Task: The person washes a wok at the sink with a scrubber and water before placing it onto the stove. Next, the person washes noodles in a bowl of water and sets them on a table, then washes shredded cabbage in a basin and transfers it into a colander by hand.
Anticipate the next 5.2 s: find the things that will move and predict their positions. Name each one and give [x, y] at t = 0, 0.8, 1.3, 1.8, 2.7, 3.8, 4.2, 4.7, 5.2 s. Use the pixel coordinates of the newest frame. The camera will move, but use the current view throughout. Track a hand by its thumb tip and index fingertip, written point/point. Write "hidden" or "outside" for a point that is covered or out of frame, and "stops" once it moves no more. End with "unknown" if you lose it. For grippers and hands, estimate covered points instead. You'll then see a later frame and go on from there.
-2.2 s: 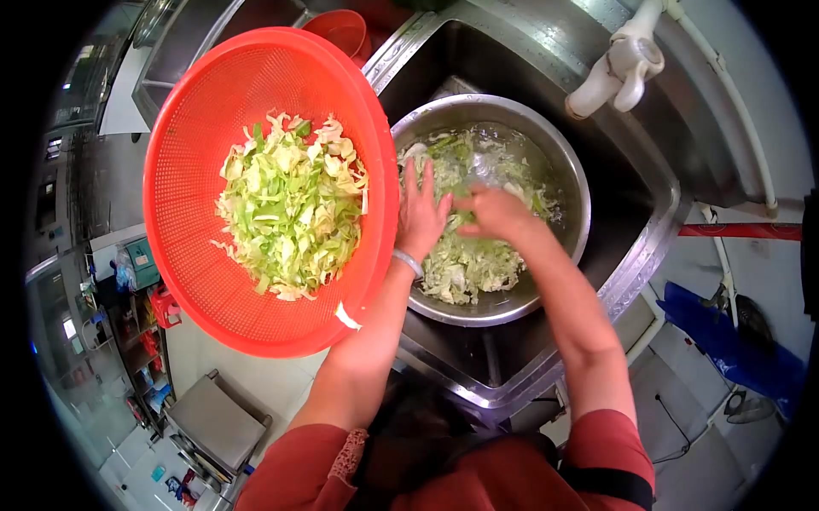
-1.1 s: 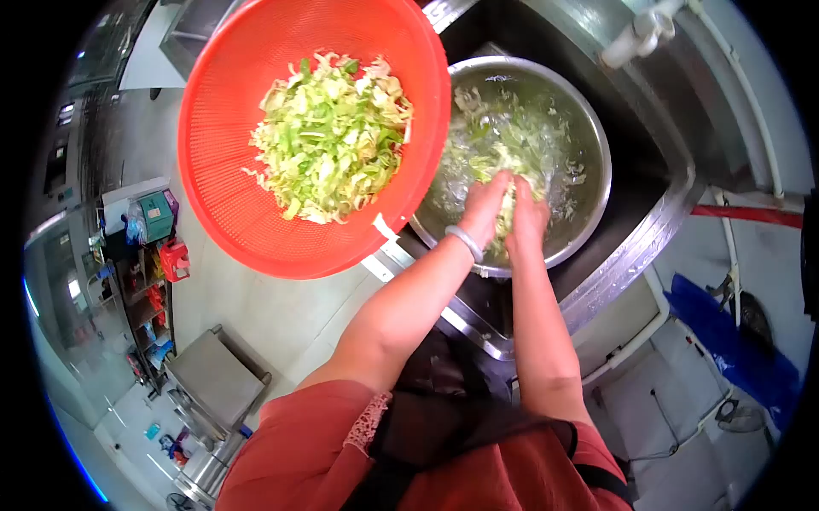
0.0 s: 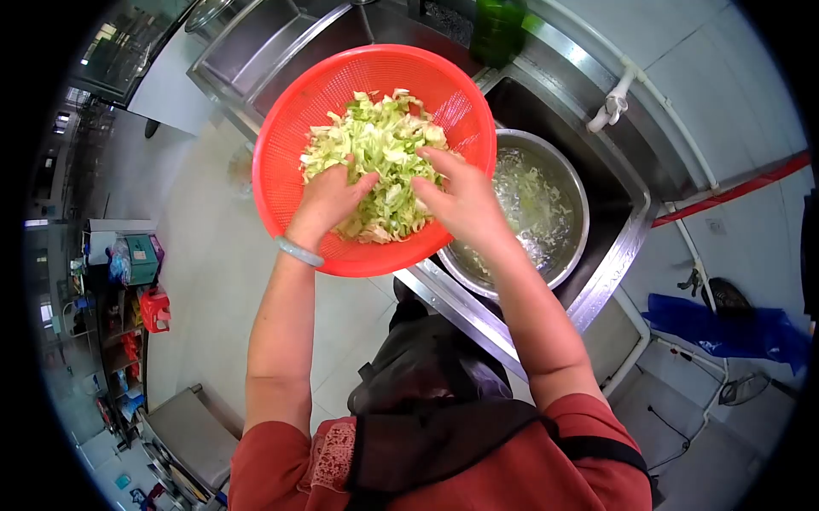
left hand: [378, 176]/[350, 163] [369, 260]/[341, 209] [538, 239]/[539, 227] [507, 197]/[491, 183] [533, 213]/[535, 213] [533, 220]/[540, 178] [489, 199]/[474, 178] [494, 228]/[490, 221] [504, 243]/[512, 247]
right hand: [416, 181]/[426, 150] [535, 191]/[545, 180] [527, 181]/[526, 171] [512, 198]/[515, 182] [546, 210]/[539, 208] [552, 207]/[558, 198] [511, 167]/[514, 150] [498, 230]/[498, 229] [509, 243]/[503, 242]

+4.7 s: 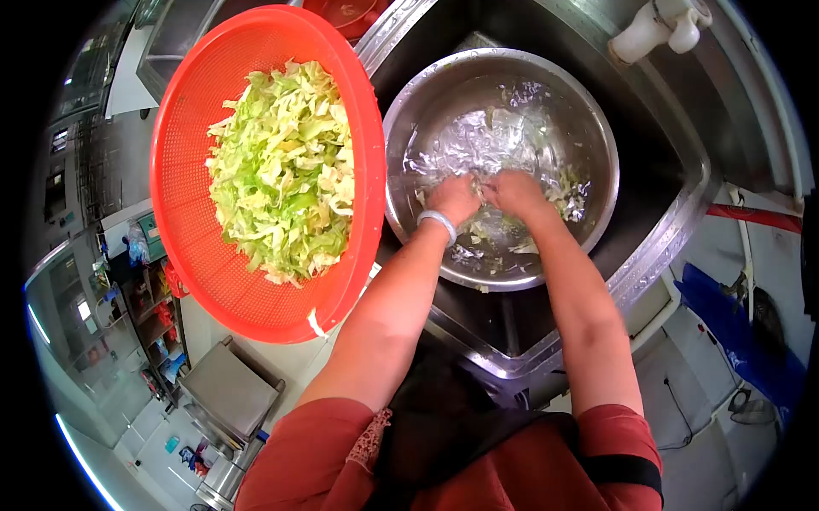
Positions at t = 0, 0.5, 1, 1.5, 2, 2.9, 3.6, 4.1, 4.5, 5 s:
red plastic colander: [267, 174] [267, 174] [267, 174] [267, 174] [267, 174] [267, 174] [267, 174] [267, 174] [281, 174] [287, 169]
left hand: [478, 192]/[475, 179] [494, 211]/[506, 215] [386, 437]/[257, 208] [272, 267]/[232, 213] [379, 263]/[387, 229] [511, 209]/[518, 209] [171, 352]/[137, 266] [179, 250]/[164, 219] [180, 241]/[153, 231] [183, 248]/[160, 233]
right hand: [486, 193]/[488, 188] [500, 212]/[492, 210] [347, 265]/[334, 161] [512, 218]/[523, 200] [516, 234]/[515, 227] [523, 211]/[529, 211] [144, 374]/[123, 357] [542, 217]/[563, 201] [500, 138]/[510, 134] [421, 216]/[430, 216]

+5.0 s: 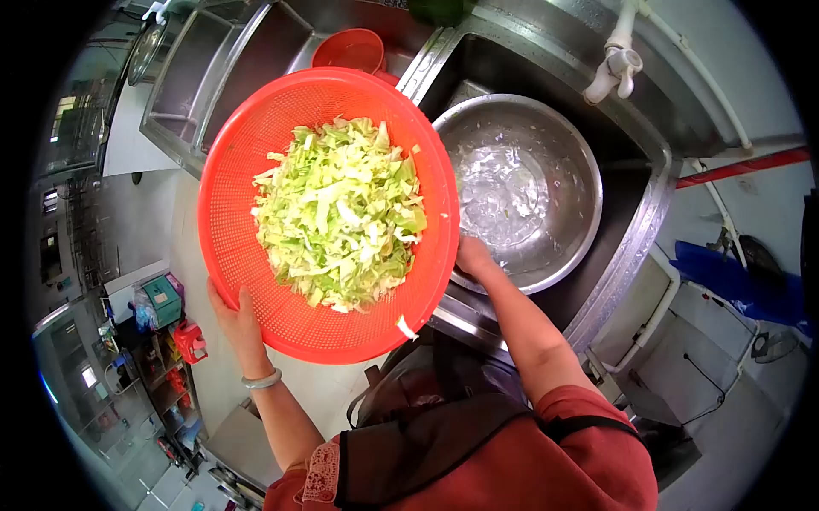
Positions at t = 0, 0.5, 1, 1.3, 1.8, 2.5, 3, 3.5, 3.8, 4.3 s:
left hand: [241, 289]/[211, 277] [243, 294]/[230, 274] stops
right hand: [447, 244]/[454, 244] [327, 275]/[302, 266] [456, 239]/[462, 236] [471, 242]/[471, 246] [462, 204]/[455, 180] [475, 263]/[480, 264] [288, 302]/[284, 277] [445, 219]/[452, 213] [504, 170]/[501, 166] [431, 190]/[430, 190]

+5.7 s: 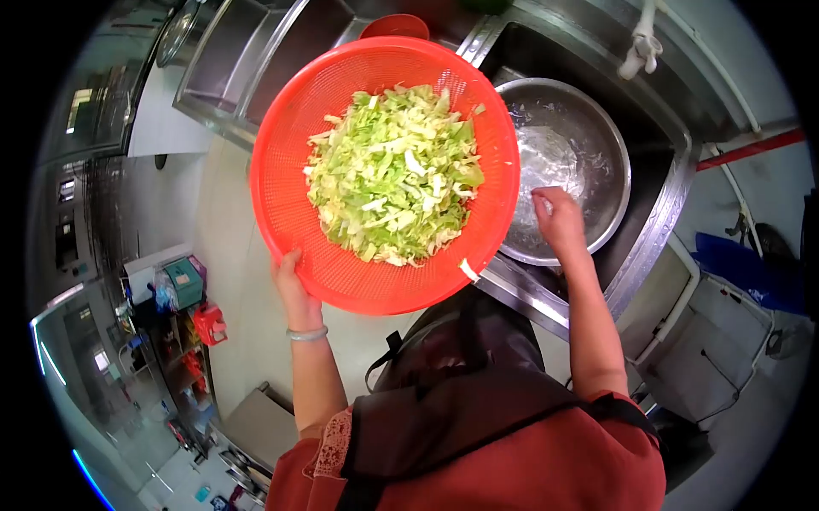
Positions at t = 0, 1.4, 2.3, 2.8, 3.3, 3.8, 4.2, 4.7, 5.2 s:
red plastic colander: [385, 175] [381, 175] [382, 175] [380, 175] [380, 176] [376, 179] [376, 189] [371, 180] [368, 180]
stainless steel basin: [548, 171] [554, 174] [578, 152] [589, 138] [575, 156] [559, 163] [597, 220] [626, 283] [627, 285]
left hand: [297, 251]/[291, 232] [303, 257]/[289, 232] [301, 258]/[287, 234] [301, 257]/[295, 237] [317, 273]/[326, 259] [349, 295]/[348, 293] [369, 304]/[366, 304] [361, 284]/[356, 279] [366, 302]/[383, 278]
right hand: [536, 200]/[538, 192] [560, 262]/[556, 257] [639, 140]/[619, 128] [687, 146]/[668, 122] [602, 232]/[608, 215] [567, 260]/[566, 247] [603, 291]/[605, 279] [594, 348]/[597, 339] [718, 348]/[730, 342]

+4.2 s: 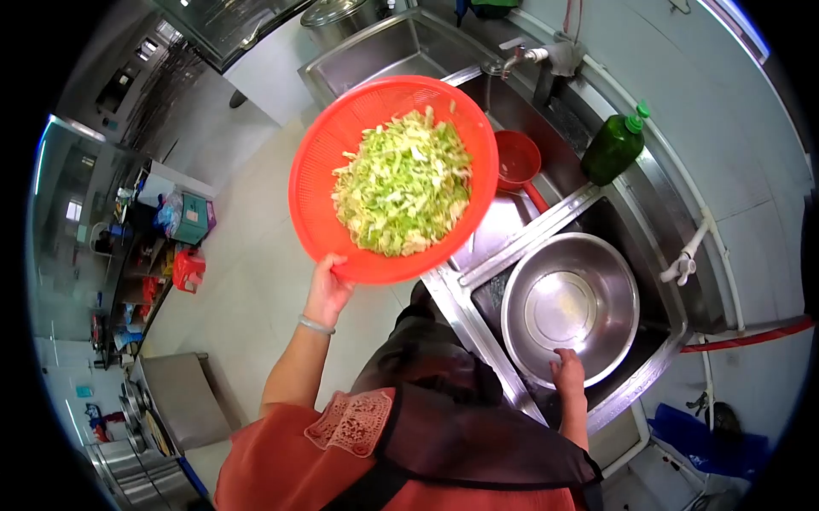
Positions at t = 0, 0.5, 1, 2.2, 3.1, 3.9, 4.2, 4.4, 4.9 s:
stainless steel basin: [569, 310] [582, 377] [582, 381] [582, 381] [589, 393] [561, 366] [550, 377] [541, 351] [542, 299]
white faucet handle: [686, 267] [686, 267] [686, 267] [686, 267] [686, 267] [686, 267] [693, 386] stops
left hand: [344, 256]/[341, 254] [345, 248]/[343, 242] [343, 251]/[364, 249] [654, 359]/[656, 369] [614, 388]/[616, 374] [561, 413]/[568, 403] [494, 368]/[488, 360] [471, 329]/[461, 325] [458, 300]/[462, 293]
right hand: [553, 363]/[558, 352] [528, 420]/[534, 411] [666, 433]/[681, 429] [661, 364]/[652, 367] [584, 419]/[591, 408] [592, 392]/[608, 378] [694, 396]/[704, 393] [676, 394]/[680, 396] [594, 370]/[586, 356]

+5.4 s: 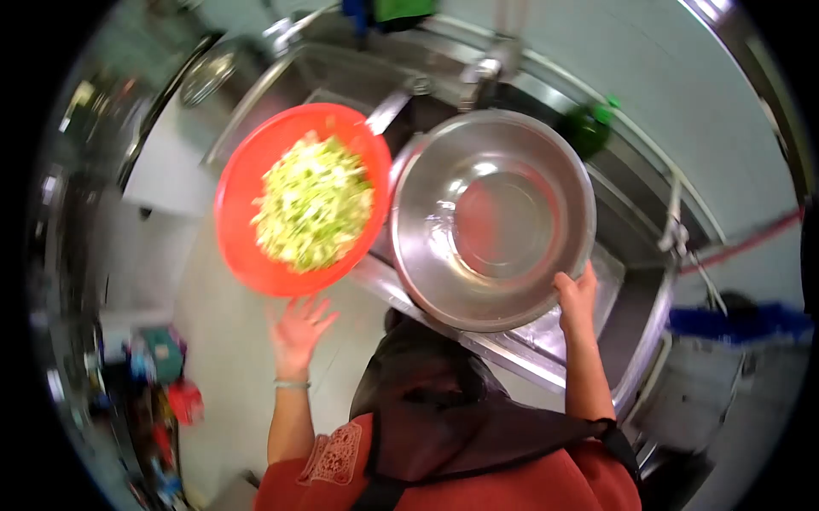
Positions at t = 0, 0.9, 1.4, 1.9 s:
red plastic colander: [303, 199] [290, 224] [340, 258] [271, 222]
stainless steel basin: [493, 221] [483, 292] [354, 304] [269, 308]
shredded cabbage: [312, 203] [302, 227] [351, 263] [281, 226]
left hand: [270, 306]/[301, 291] [231, 308]/[240, 293] [246, 309]/[258, 291] [218, 286]/[224, 278]
right hand: [559, 274]/[566, 250] [530, 354]/[564, 340] [436, 351]/[444, 336] [324, 258]/[335, 244]

